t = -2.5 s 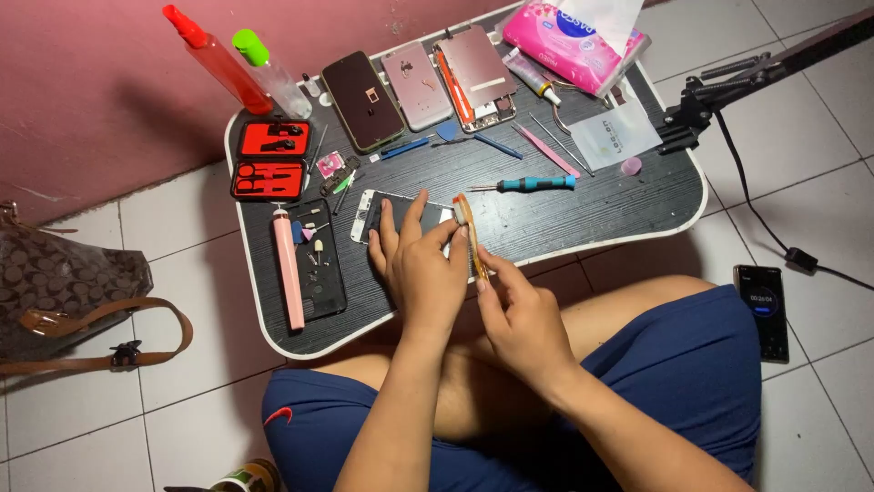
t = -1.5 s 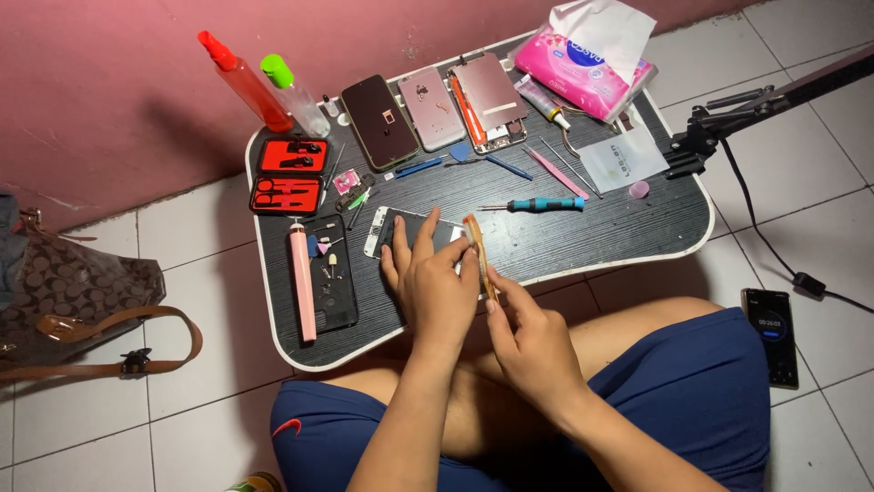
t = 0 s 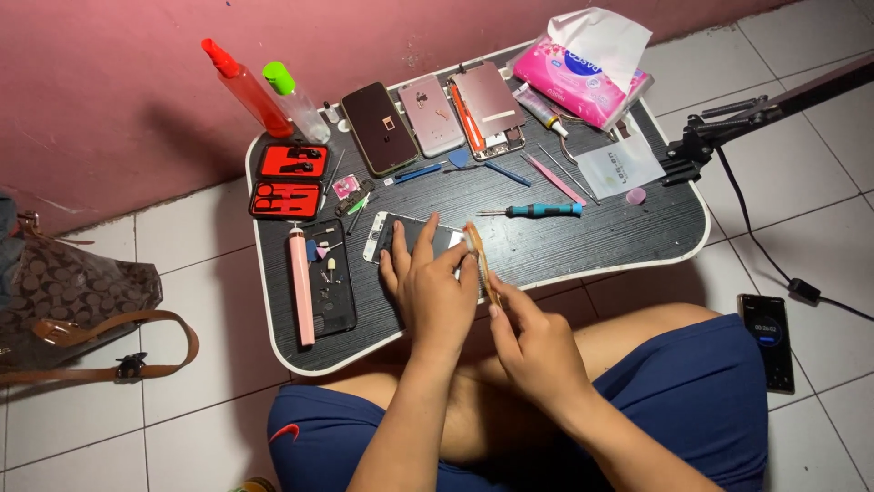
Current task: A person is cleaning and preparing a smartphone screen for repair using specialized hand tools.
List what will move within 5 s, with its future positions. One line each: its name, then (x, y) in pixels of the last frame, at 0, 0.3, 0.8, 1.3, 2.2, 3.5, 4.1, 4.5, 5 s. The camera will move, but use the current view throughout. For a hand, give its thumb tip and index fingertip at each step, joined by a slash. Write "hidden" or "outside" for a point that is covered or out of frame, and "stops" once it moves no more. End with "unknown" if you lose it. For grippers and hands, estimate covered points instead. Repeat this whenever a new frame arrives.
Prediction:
orange toothbrush: (485, 276) (553, 205) (586, 171) (564, 201) stops
white-framed phone screen assembly: (419, 247) (422, 246) (444, 248) (431, 261) stops
pink pen-shaped rotary tool: (300, 286) (300, 286) (300, 286) (297, 289) (444, 356) (462, 369) (402, 354) (469, 355) (472, 350)
left hand: (475, 259)/(472, 247) (480, 260)/(475, 248) (499, 293)/(480, 233) (329, 267)/(294, 247) (458, 367)/(442, 338) (477, 380)/(444, 386) (390, 351)/(400, 310) (477, 364)/(466, 330) (466, 347)/(465, 317)
right hand: (492, 314)/(485, 283) (557, 241)/(561, 217) (597, 184)/(609, 178) (543, 336)/(531, 313) (466, 337)/(445, 309) (493, 312)/(492, 352) (456, 435)/(444, 424) (480, 357)/(458, 365) (478, 355)/(449, 354)

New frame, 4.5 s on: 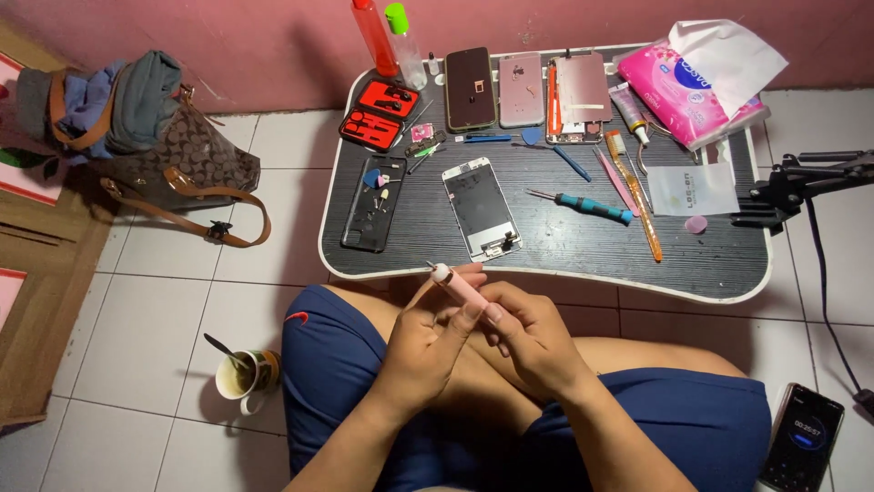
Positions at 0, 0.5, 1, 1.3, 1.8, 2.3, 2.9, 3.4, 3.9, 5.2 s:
pink pen-shaped rotary tool: (478, 303) (483, 300) (526, 289) (565, 287) (618, 285) (587, 302) (575, 309) (577, 298) (599, 258) (597, 253)
left hand: (478, 310)/(484, 281) (474, 289)/(489, 269) (489, 253)/(505, 244) (523, 246)/(551, 238) (513, 256)/(492, 228) (509, 248)/(504, 245) stops
right hand: (488, 311)/(467, 311) (487, 308)/(463, 298) (595, 367)/(533, 283) (553, 364)/(567, 285) (577, 261)/(587, 239) (559, 287)/(553, 254) (548, 293)/(551, 261) (553, 281)/(552, 254) (551, 245)/(547, 236) (553, 248)/(547, 236)

